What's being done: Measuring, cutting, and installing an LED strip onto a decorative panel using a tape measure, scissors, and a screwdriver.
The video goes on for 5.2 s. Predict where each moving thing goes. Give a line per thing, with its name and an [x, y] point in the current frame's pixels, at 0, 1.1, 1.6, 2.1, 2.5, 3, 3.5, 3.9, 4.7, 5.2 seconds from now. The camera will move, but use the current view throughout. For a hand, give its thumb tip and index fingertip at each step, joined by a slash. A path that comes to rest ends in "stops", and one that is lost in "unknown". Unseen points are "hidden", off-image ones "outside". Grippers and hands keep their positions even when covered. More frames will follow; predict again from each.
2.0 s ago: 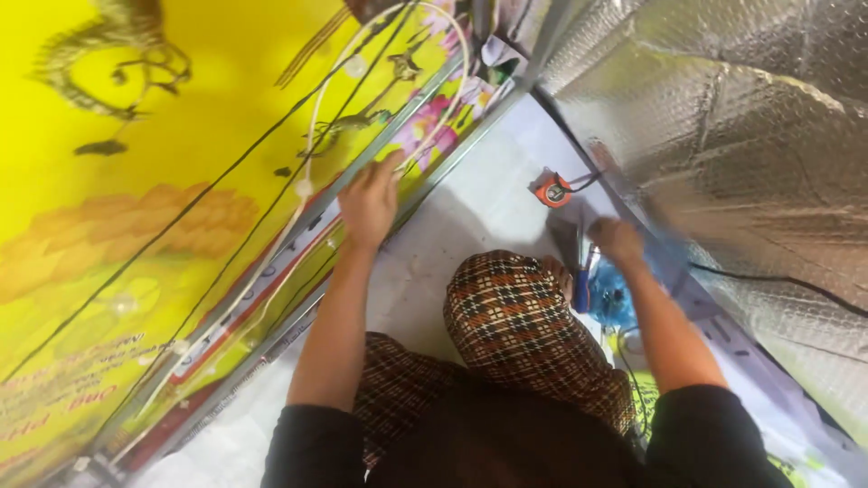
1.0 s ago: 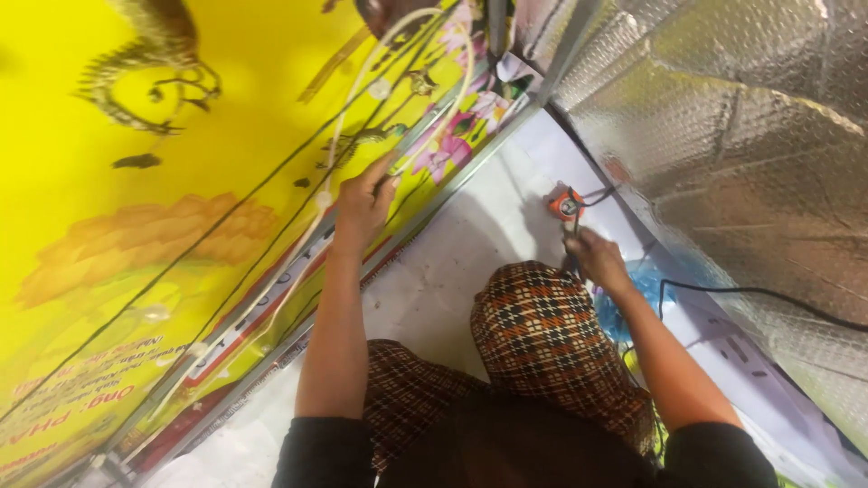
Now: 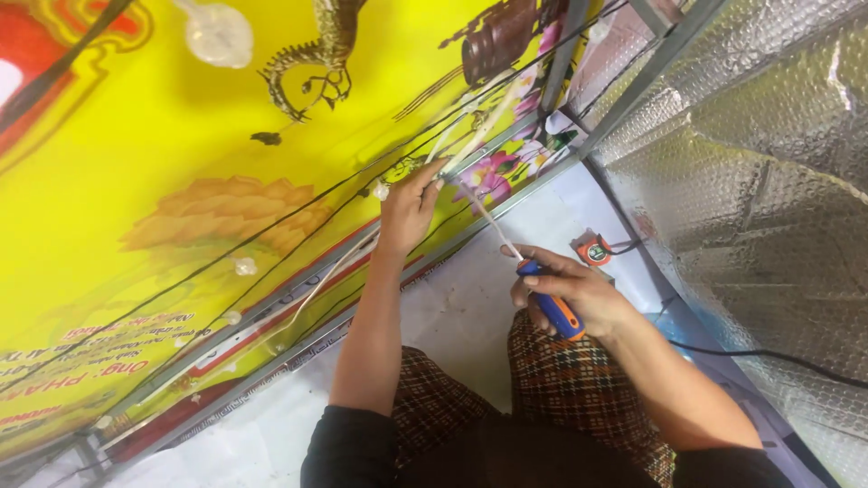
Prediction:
blue and orange screwdriver: [529, 268] [517, 270] [521, 248] [525, 251] [535, 236] [532, 231] [538, 228] [536, 234] [540, 226] [545, 224]
white LED strip: [481, 131] [477, 137] [474, 137] [472, 135] [466, 132] [460, 134] [461, 132] [461, 132] [458, 137] [462, 139]
right hand: [531, 283]/[508, 249] [523, 276]/[495, 247] [532, 265]/[515, 228] [550, 263]/[526, 214] [552, 263]/[546, 213] [556, 258]/[555, 204] [566, 246]/[563, 206] [564, 255]/[554, 217] [555, 260]/[549, 227] [557, 254]/[553, 219]

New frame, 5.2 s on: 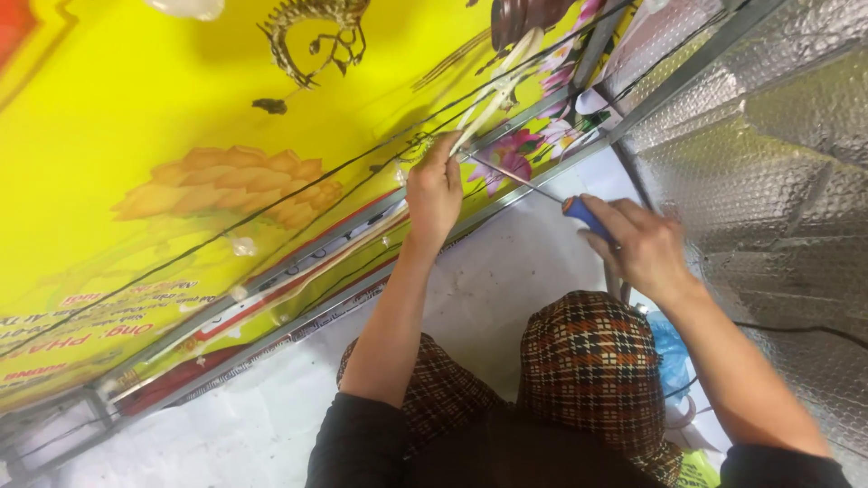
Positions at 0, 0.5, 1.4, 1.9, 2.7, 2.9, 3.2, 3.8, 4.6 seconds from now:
blue and orange screwdriver: [571, 206] [560, 215] [550, 229] [551, 233] [558, 220] [555, 226] [558, 225] [553, 234] [561, 236]
white LED strip: [488, 108] [484, 109] [483, 111] [484, 112] [480, 111] [482, 112] [486, 112] [494, 117] [501, 126]
left hand: [451, 159]/[458, 130] [449, 158]/[457, 131] [447, 159]/[454, 132] [448, 161]/[457, 133] [445, 161]/[453, 134] [446, 163]/[457, 136] [447, 163]/[457, 137] [451, 167]/[462, 142] [466, 179]/[468, 156]
right hand: [581, 238]/[580, 201] [572, 248]/[566, 213] [574, 243]/[552, 232] [568, 236]/[551, 230] [581, 235]/[572, 205] [573, 242]/[558, 227] [583, 225]/[568, 207] [565, 248]/[554, 243] [571, 254]/[566, 236]

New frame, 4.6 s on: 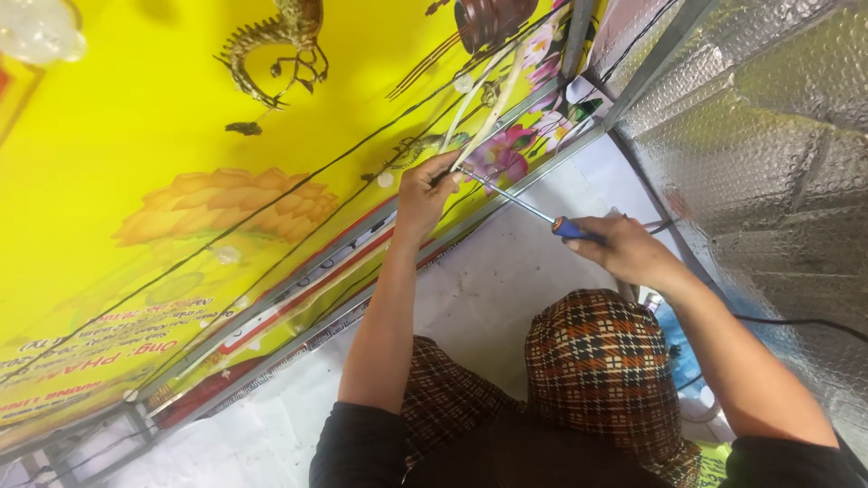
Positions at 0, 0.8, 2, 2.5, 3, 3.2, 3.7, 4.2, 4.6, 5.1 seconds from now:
blue and orange screwdriver: [562, 226] [575, 221] [558, 241] [560, 242] [556, 239] [553, 221] [550, 228] [560, 206] [551, 219] [558, 218]
white LED strip: [492, 119] [503, 125] [502, 127] [501, 127] [493, 121] [480, 118] stops
right hand: [573, 245]/[567, 227] [584, 238]/[590, 217] [563, 247]/[544, 237] [564, 247]/[540, 242] [558, 256]/[532, 220] [554, 236]/[541, 202] [554, 239]/[538, 220] [557, 230]/[567, 211] [561, 235]/[555, 221] [562, 234]/[567, 219]

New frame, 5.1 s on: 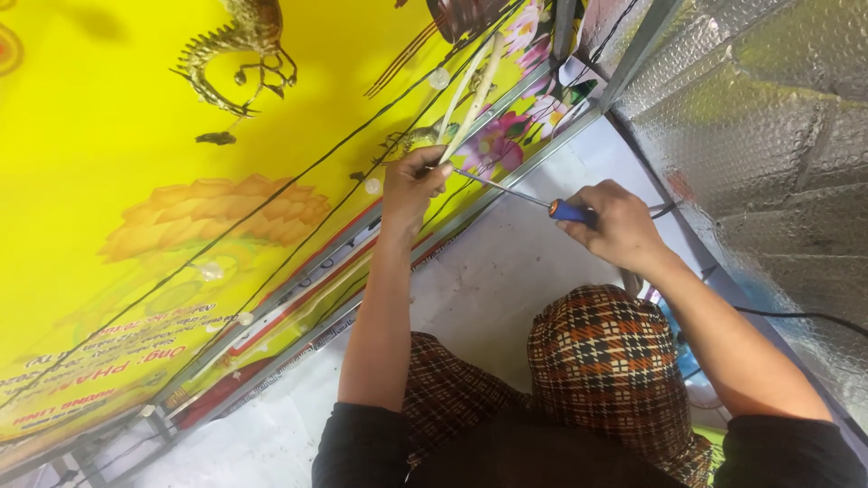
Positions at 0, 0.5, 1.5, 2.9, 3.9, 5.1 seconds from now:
white LED strip: [475, 108] [483, 110] [491, 112] [492, 119] [502, 128] [515, 136]
left hand: [449, 168]/[443, 152] [454, 174]/[448, 151] [457, 183]/[453, 152] [451, 171]/[456, 150] [451, 169]/[460, 153] [482, 180]/[485, 167]
right hand: [564, 225]/[568, 210] [555, 226]/[562, 215] [557, 222]/[561, 198] [546, 231]/[543, 217] [485, 196]/[483, 194] [521, 111]/[517, 118]

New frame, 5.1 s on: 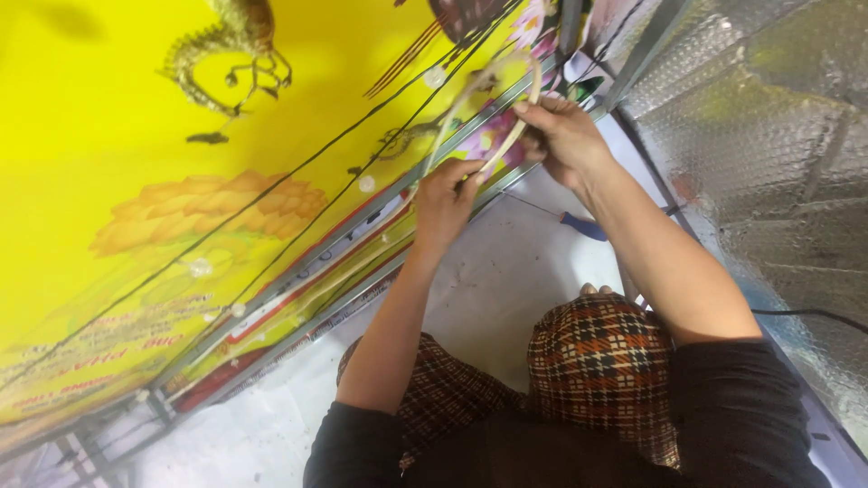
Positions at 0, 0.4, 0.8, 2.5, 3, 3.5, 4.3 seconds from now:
white LED strip: [515, 133] [553, 118] [607, 55] outside [570, 47] outside outside
left hand: [481, 178]/[484, 164] [477, 188]/[480, 157] [367, 111]/[369, 73] [577, 9]/outside [526, 67]/[513, 36] [576, 2]/outside [575, 7]/outside
right hand: [521, 107]/[517, 114] [566, 77]/[582, 73] [584, 105]/[592, 69] unknown

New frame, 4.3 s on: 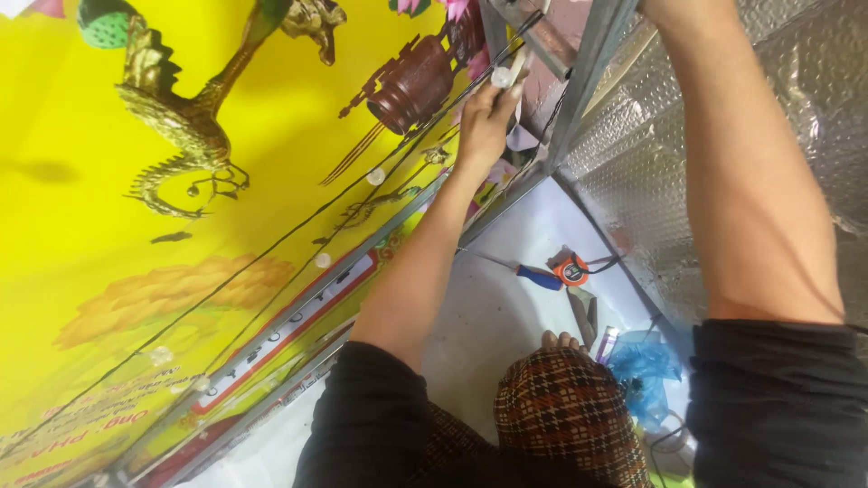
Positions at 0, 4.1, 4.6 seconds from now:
white LED strip: [518, 65] [518, 40] [522, 35]
right hand: outside [585, 39]/[569, 30] [572, 38]/[578, 31]

